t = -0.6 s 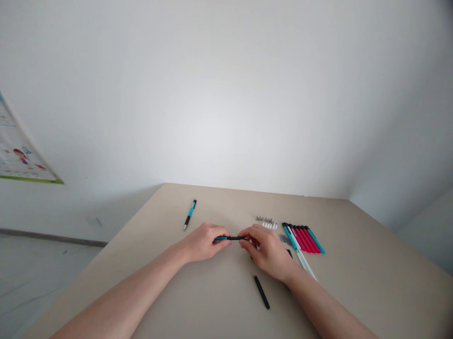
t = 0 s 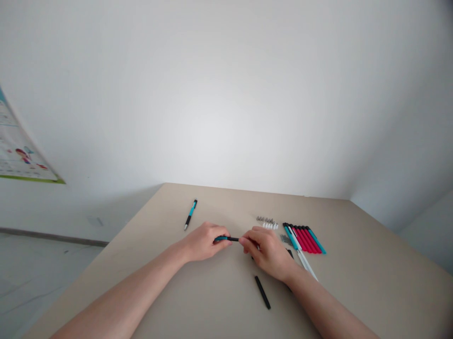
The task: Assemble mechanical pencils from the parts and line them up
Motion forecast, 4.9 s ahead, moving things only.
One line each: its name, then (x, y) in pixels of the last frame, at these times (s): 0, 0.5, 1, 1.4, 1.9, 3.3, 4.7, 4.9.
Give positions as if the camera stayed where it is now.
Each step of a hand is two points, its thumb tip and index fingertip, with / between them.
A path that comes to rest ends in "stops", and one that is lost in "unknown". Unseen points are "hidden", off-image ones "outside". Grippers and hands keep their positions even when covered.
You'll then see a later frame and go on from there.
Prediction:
right hand: (243, 240)/(243, 249) (243, 241)/(241, 247) (243, 242)/(241, 245) (242, 241)/(242, 248) (242, 240)/(244, 251) (239, 240)/(248, 258) (238, 243)/(241, 249) (239, 242)/(248, 254)

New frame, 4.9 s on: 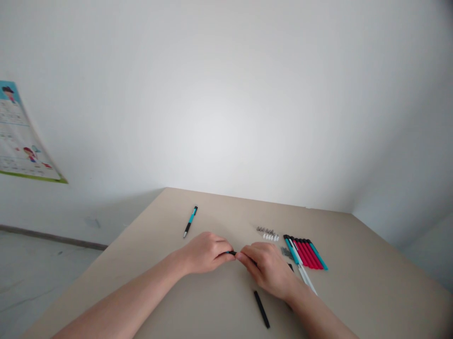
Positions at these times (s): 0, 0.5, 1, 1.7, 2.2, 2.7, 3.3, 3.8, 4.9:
thin black barrel tube: (234, 252) (238, 254) (232, 252) (239, 250) (239, 250) (244, 253) (241, 251) stops
left hand: (233, 256)/(229, 258) (235, 257)/(232, 257) (232, 255)/(228, 256) (238, 256)/(236, 256) (238, 253)/(235, 252) (240, 255)/(242, 241) (239, 256)/(240, 243) (239, 256)/(235, 254) (236, 251)/(228, 256)
right hand: (240, 254)/(249, 267) (243, 257)/(246, 262) (238, 255)/(243, 265) (245, 255)/(250, 263) (245, 251)/(251, 261) (248, 254)/(253, 261) (246, 253)/(250, 262) (248, 253)/(253, 261) (252, 253)/(249, 253)

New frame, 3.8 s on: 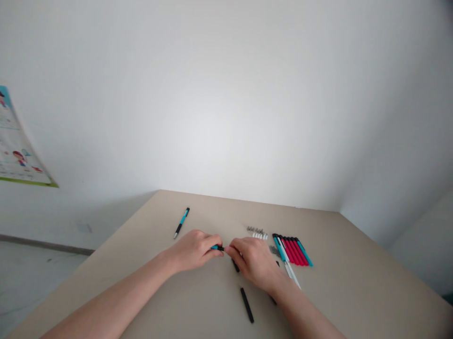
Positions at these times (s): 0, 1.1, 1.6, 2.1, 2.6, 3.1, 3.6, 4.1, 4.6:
thin black barrel tube: (222, 249) (224, 247) (220, 239) (220, 241) (222, 241) (217, 242) (220, 249) (220, 244) (222, 246)
left hand: (222, 253)/(218, 251) (219, 248)/(212, 253) (215, 242)/(211, 246) (214, 242)/(211, 250) (218, 243)/(213, 250) (215, 246)/(212, 250) (216, 253)/(212, 263) (213, 247)/(209, 256) (215, 249)/(213, 255)
right hand: (228, 249)/(234, 258) (233, 249)/(230, 250) (246, 231)/(249, 241) (251, 227)/(248, 232) (269, 223)/(266, 222) (245, 252)/(232, 239) (222, 252)/(230, 262) (250, 242)/(249, 247) (245, 255)/(248, 258)

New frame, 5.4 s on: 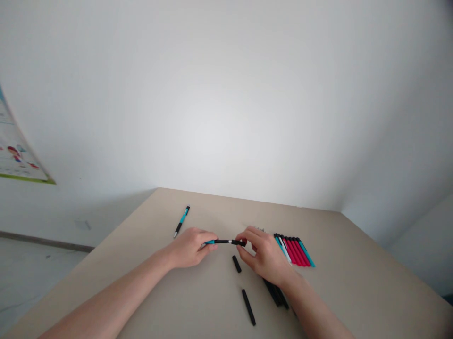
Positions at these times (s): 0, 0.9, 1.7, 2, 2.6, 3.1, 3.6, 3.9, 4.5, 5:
black rubber grip: (239, 243) (226, 245) (222, 242) stops
right hand: (242, 246)/(237, 244) (228, 249)/(223, 243) (226, 243)/(222, 246) (226, 247)/(221, 245) (228, 248)/(222, 248) (228, 245)/(231, 256) (263, 221)/(263, 228) (267, 227)/(264, 229) (258, 234)/(254, 230) (254, 230)/(252, 231)

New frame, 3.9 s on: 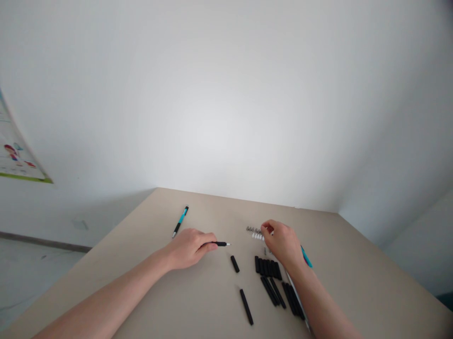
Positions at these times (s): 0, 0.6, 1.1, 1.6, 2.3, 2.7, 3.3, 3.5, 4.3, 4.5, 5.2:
teal mechanical pencil: (213, 243) (212, 243) (213, 243) (212, 244) (209, 241) (210, 242) (210, 243) (210, 244) (209, 245) (220, 235) (223, 231)
black rubber grip: (221, 244) (221, 244) (221, 244) (221, 245) (219, 243) (220, 243) (220, 245) (220, 246) (220, 246) (232, 235) (237, 233)
silver cone tip: hidden hidden hidden (244, 227) (236, 233) (228, 242) (227, 246) hidden hidden hidden hidden
left hand: (216, 245)/(212, 250) (215, 245)/(211, 251) (216, 246)/(211, 251) (216, 246)/(212, 251) (215, 244)/(211, 249) (215, 244)/(210, 249) (215, 246)/(210, 251) (216, 247)/(211, 252) (217, 248)/(212, 253) (208, 224)/(200, 242) (211, 227)/(203, 236)
right hand: (265, 227)/(262, 230) (256, 234)/(253, 231) (252, 231)/(250, 231) (250, 229)/(243, 228) (239, 234)/(236, 234) (231, 243)/(227, 244) (228, 247)/(224, 247) (228, 246)/(226, 255) (228, 245)/(234, 259) (238, 235)/(247, 252) (245, 231)/(258, 249)

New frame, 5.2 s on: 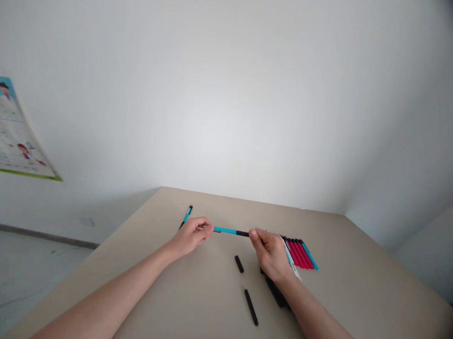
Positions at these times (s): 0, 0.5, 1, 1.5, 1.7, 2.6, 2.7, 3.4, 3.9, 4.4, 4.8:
teal mechanical pencil: (229, 231) (228, 235) (231, 230) (229, 232) (227, 232) (220, 230) (217, 232) (213, 248) (220, 246) (182, 208) (180, 215)
black rubber grip: (243, 234) (242, 236) (244, 233) (242, 235) (241, 235) (231, 238) (224, 244) (212, 263) (220, 259) (189, 239) (173, 229)
silver cone tip: hidden hidden hidden hidden hidden hidden hidden (212, 279) (221, 279) (187, 249) (170, 234)
left hand: (216, 227)/(209, 236) (214, 227)/(207, 241) (213, 225)/(209, 232) (214, 226)/(207, 237) (214, 224)/(207, 240) (214, 220)/(211, 219) (211, 218)/(209, 211) (215, 225)/(215, 216) (223, 232)/(217, 233) (185, 208)/(184, 215) (181, 213)/(180, 216)
right hand: (251, 231)/(264, 250) (251, 233)/(262, 251) (253, 232)/(264, 252) (252, 234)/(262, 251) (250, 234)/(261, 252) (237, 245)/(244, 259) (230, 253)/(235, 266) (221, 264)/(222, 276) (220, 265)/(228, 281) (221, 267)/(223, 277) (222, 267)/(223, 276)

